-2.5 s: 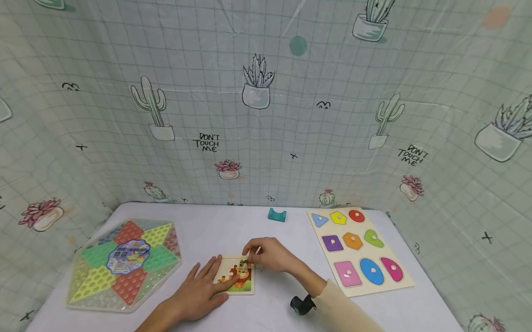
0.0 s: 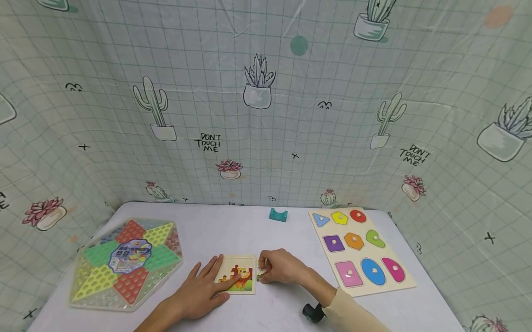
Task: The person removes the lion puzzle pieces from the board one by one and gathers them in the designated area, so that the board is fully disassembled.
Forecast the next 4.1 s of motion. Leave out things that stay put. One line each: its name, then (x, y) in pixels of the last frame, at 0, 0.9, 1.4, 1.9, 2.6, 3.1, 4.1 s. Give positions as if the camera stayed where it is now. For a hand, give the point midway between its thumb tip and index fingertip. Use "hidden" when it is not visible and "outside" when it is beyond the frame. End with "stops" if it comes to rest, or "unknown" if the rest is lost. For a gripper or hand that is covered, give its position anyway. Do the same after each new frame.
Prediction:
right hand: (264, 273) (263, 266) (251, 263) (241, 268) (239, 265) stops

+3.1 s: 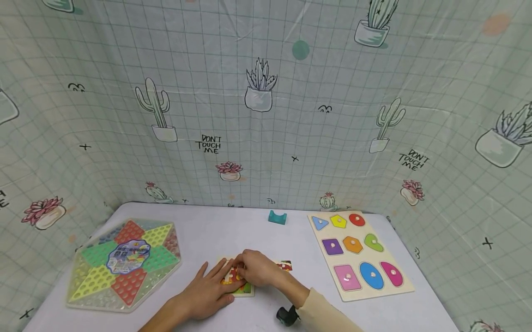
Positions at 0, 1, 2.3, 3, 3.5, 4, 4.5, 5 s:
lion mane jigsaw center piece: (234, 276) (234, 274) (264, 262) (275, 278) stops
right hand: (238, 267) (239, 265) (267, 252) (278, 270) stops

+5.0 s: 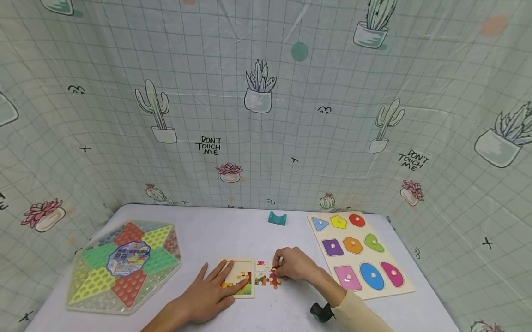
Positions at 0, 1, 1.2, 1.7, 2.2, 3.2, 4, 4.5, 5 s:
right hand: (277, 270) (276, 272) (276, 272) (264, 269) (248, 272) stops

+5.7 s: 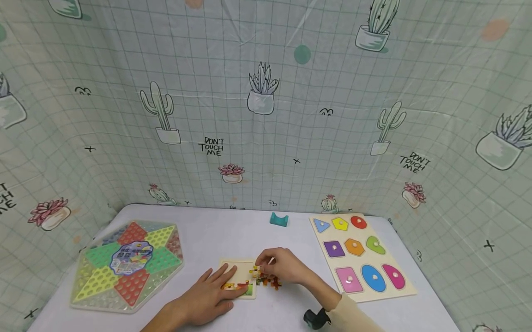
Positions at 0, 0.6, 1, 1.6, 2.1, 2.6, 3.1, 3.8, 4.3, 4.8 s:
lion face jigsaw piece: (256, 272) (282, 274) (286, 278) stops
right hand: (262, 265) (286, 266) (290, 272) (292, 273) (293, 274) (292, 276) (293, 278) (292, 275) (274, 268) (234, 275)

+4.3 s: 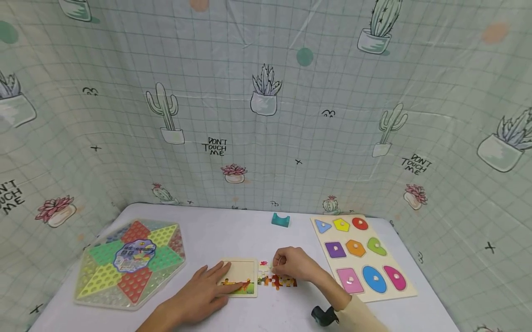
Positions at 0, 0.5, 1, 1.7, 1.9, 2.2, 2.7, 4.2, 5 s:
orange and green jigsaw corner piece: (226, 283) (226, 283) (226, 286) (225, 286) (225, 286) (225, 286) (226, 286) (264, 292) (264, 292)
right hand: (275, 268) (236, 274) (231, 279) (230, 282) (230, 282) (230, 280) (230, 279) (266, 285) (266, 286)

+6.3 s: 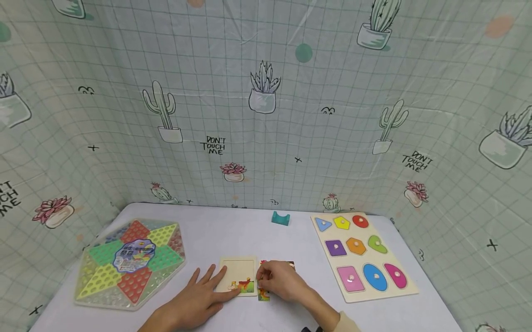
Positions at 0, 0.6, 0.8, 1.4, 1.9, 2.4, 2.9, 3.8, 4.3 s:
lion body and grass jigsaw piece: (237, 287) (237, 287) (237, 287) (236, 287) (234, 287) (235, 287) (250, 282) (278, 290) (279, 291)
left hand: (236, 297) (247, 297) unknown
right hand: (260, 281) (243, 278) (240, 280) (240, 282) (239, 283) (240, 281) (255, 273) (279, 285) (280, 287)

